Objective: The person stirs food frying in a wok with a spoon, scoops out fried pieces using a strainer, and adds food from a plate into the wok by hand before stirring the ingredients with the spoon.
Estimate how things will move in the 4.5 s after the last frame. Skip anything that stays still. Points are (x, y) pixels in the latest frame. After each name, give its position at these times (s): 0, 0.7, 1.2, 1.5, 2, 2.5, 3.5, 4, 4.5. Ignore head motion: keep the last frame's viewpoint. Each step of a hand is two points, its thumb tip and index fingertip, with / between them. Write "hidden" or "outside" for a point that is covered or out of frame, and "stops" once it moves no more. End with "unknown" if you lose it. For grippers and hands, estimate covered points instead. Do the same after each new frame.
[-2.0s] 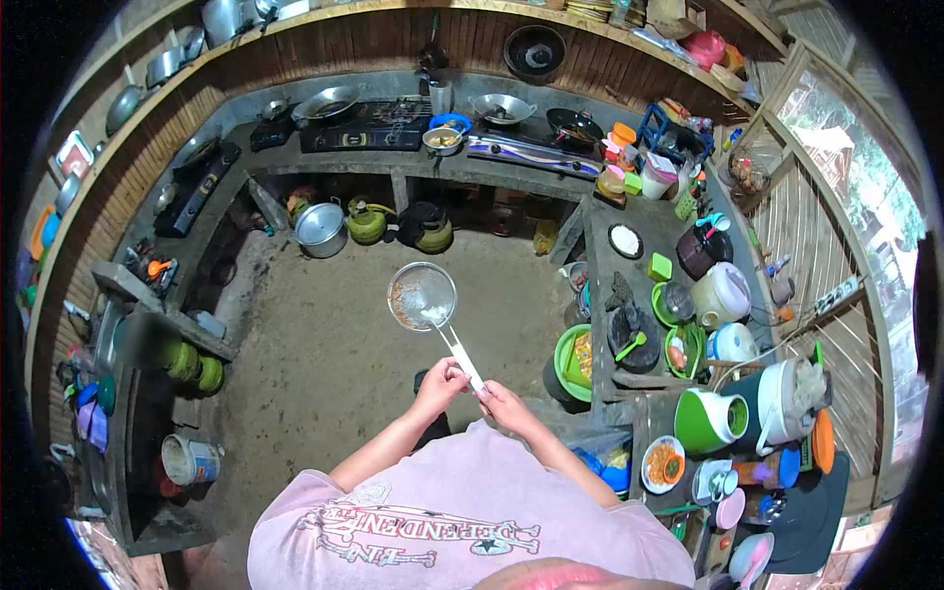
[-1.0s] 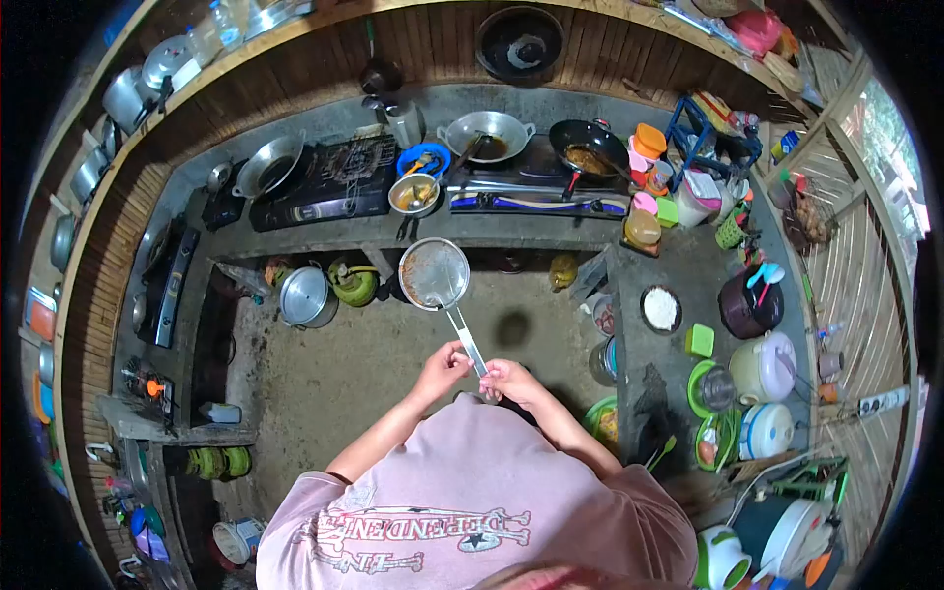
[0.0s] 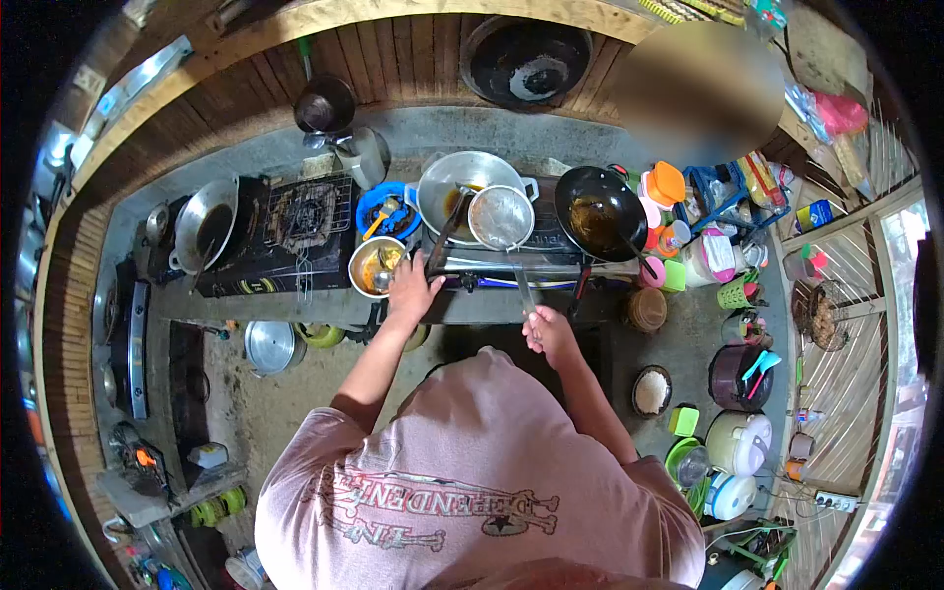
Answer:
metal mesh strainer: (504, 230) (492, 196) stops
metal spoon with wooden handle: (634, 245) (634, 245) (634, 245) (634, 245) (631, 236) (644, 245) (656, 248) (671, 258) (643, 252)
left hand: (437, 270)/(419, 248) (410, 254)/(405, 240) (419, 253)/(410, 233) (433, 231)/(433, 215) (561, 296)/(568, 286) (588, 290)/(572, 287) (585, 294)/(576, 299) (573, 287)/(562, 293) (565, 277)/(553, 286)
right hand: (531, 312)/(524, 316) (514, 252)/(509, 260) (504, 263)/(515, 257) (543, 270)/(551, 262) (651, 276)/(662, 263) (670, 273)/(667, 260) (682, 276)/(676, 264) (693, 282)/(689, 271) (667, 282)/(665, 270)

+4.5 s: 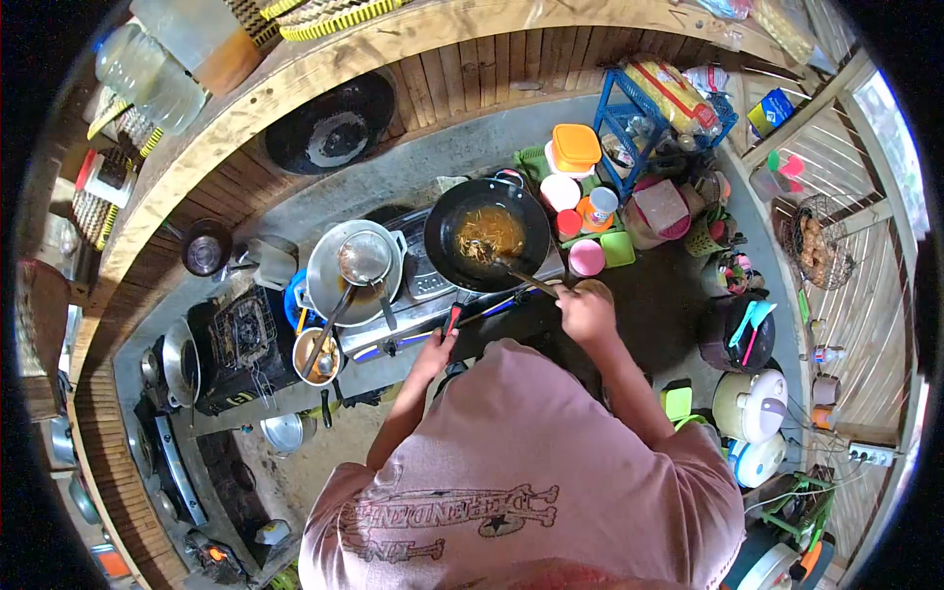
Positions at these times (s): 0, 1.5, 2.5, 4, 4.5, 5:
metal spoon with wooden handle: (524, 276) (519, 258) (557, 221) (568, 203) (516, 200) (547, 246)
left hand: (456, 327)/(450, 339) (461, 334)/(455, 329) (465, 320)/(469, 335) (475, 318)/(478, 335) (472, 320)/(475, 336) (480, 324)/(474, 336)
right hand: (564, 301)/(560, 286) (558, 263)/(565, 261) (595, 235)/(583, 226) (598, 219)/(596, 209) (545, 199)/(545, 202) (587, 257)/(579, 244)

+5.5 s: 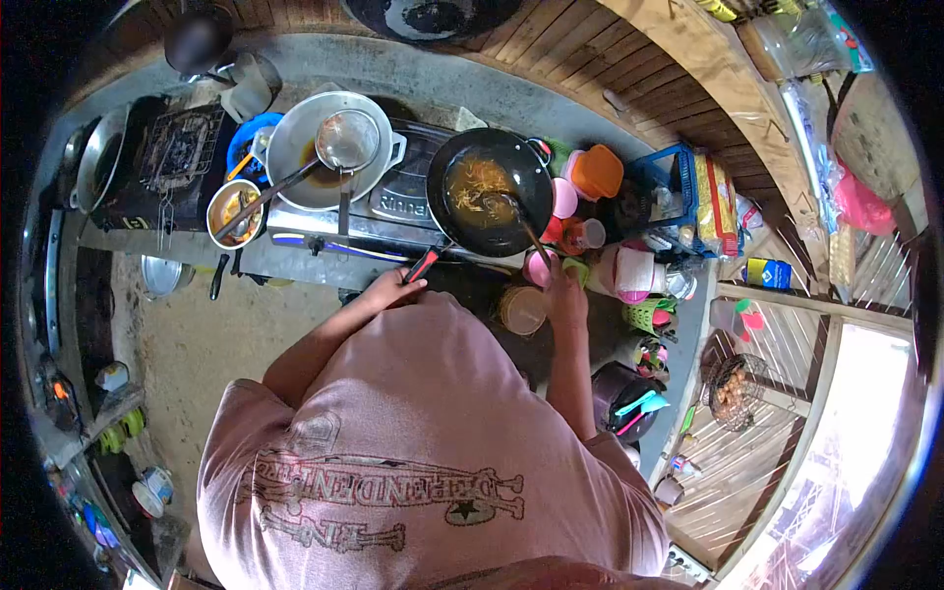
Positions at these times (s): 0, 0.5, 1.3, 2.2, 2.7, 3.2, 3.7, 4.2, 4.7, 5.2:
metal spoon with wooden handle: (528, 227) (551, 227) (532, 242) (496, 225) (521, 253) (576, 221) (526, 195) (556, 233) (513, 217) (511, 224)
right hand: (546, 274)/(551, 254) (587, 233)/(589, 234) (543, 271)/(550, 267) (525, 252)/(527, 237) (550, 290)/(549, 273) (598, 248)/(598, 249) (560, 203)/(553, 200) (586, 261)/(578, 247) (540, 259)/(530, 235) (537, 266)/(537, 251)

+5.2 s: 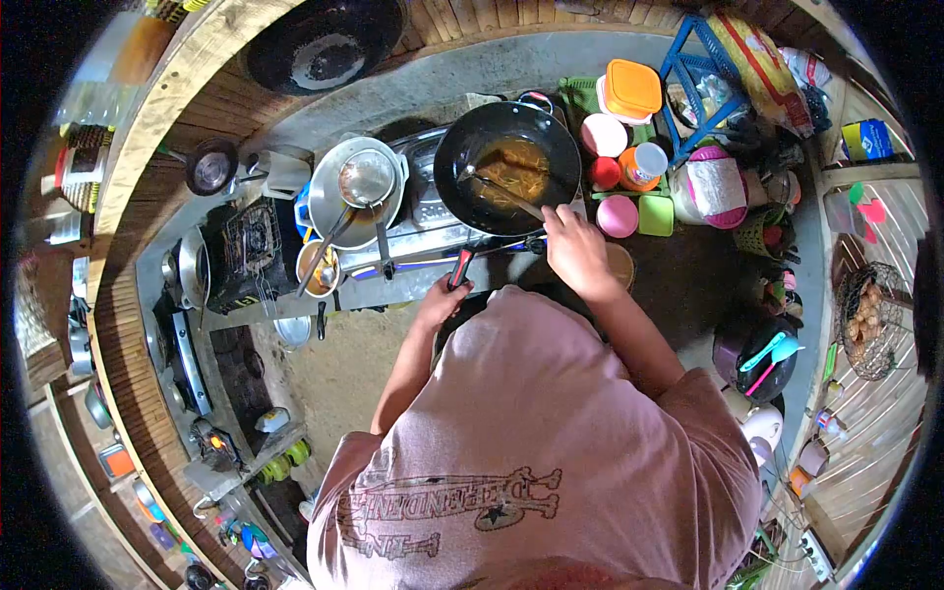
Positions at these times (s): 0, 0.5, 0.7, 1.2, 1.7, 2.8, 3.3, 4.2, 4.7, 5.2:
metal spoon with wooden handle: (506, 193) (467, 217) (484, 219) (449, 219) (441, 219) (433, 219) (459, 235) (519, 243) (529, 227) (527, 241)
left hand: (472, 281)/(463, 285) (467, 286)/(468, 280) (466, 286)/(468, 281) stops
right hand: (556, 226)/(550, 209) (519, 256)/(509, 230) (523, 261)/(519, 236) (480, 265)/(482, 242) (470, 264)/(470, 240) (468, 264)/(465, 238) (482, 274)/(483, 250) (552, 294)/(552, 276) (562, 258)/(562, 257) (556, 264)/(559, 262)

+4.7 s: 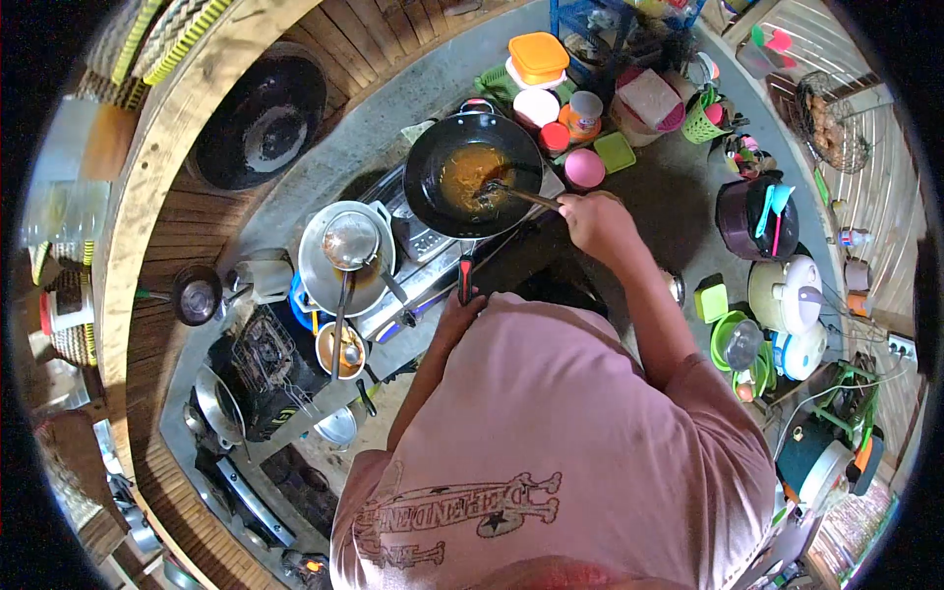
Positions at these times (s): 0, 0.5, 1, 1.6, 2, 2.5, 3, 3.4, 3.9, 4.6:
metal spoon with wooden handle: (527, 196) (531, 209) (490, 184) (513, 139) (541, 165) (520, 150) (502, 173) (542, 198) (523, 164) (530, 229)
right hand: (569, 206)/(567, 207) (565, 215)/(566, 214) (527, 196)/(518, 190) (549, 141)/(552, 147) (589, 163)/(575, 153) (570, 166)/(558, 151) (550, 165)/(541, 170) (588, 208)/(577, 192) (558, 184)/(547, 171) (571, 242)/(564, 228)

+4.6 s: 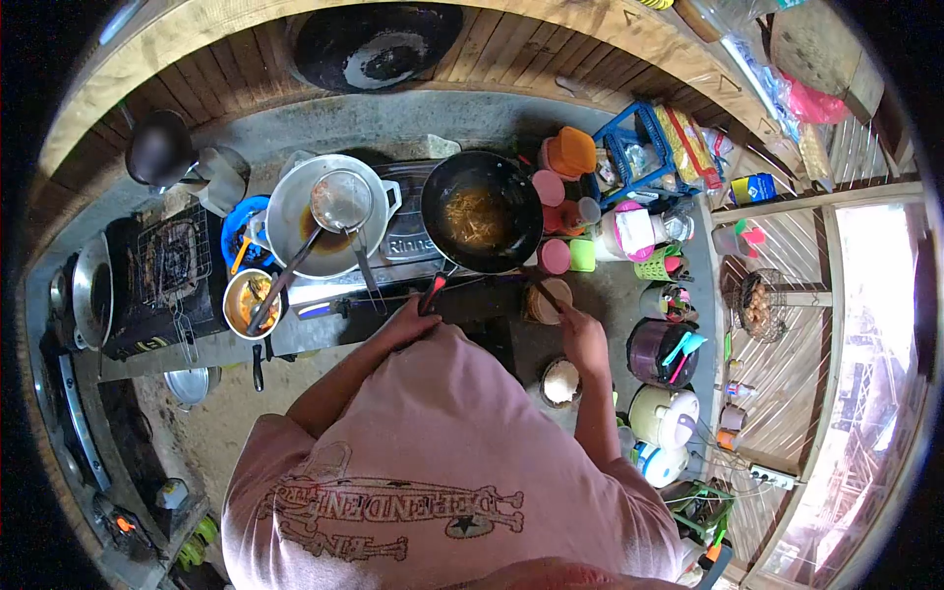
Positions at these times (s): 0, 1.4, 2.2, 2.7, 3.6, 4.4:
metal spoon with wooden handle: (537, 285) (531, 271) (511, 248) (523, 258) (551, 256) (546, 207)
left hand: (439, 314)/(429, 302) (440, 314)/(431, 304) (441, 317)/(435, 306) (445, 315)/(438, 307) (457, 317)/(450, 312) (467, 316)/(454, 308)
right hand: (567, 310)/(564, 297) (556, 307)/(554, 292) (551, 271)/(540, 268) (547, 297)/(544, 281) (580, 282)/(575, 272) (566, 229)/(560, 226)

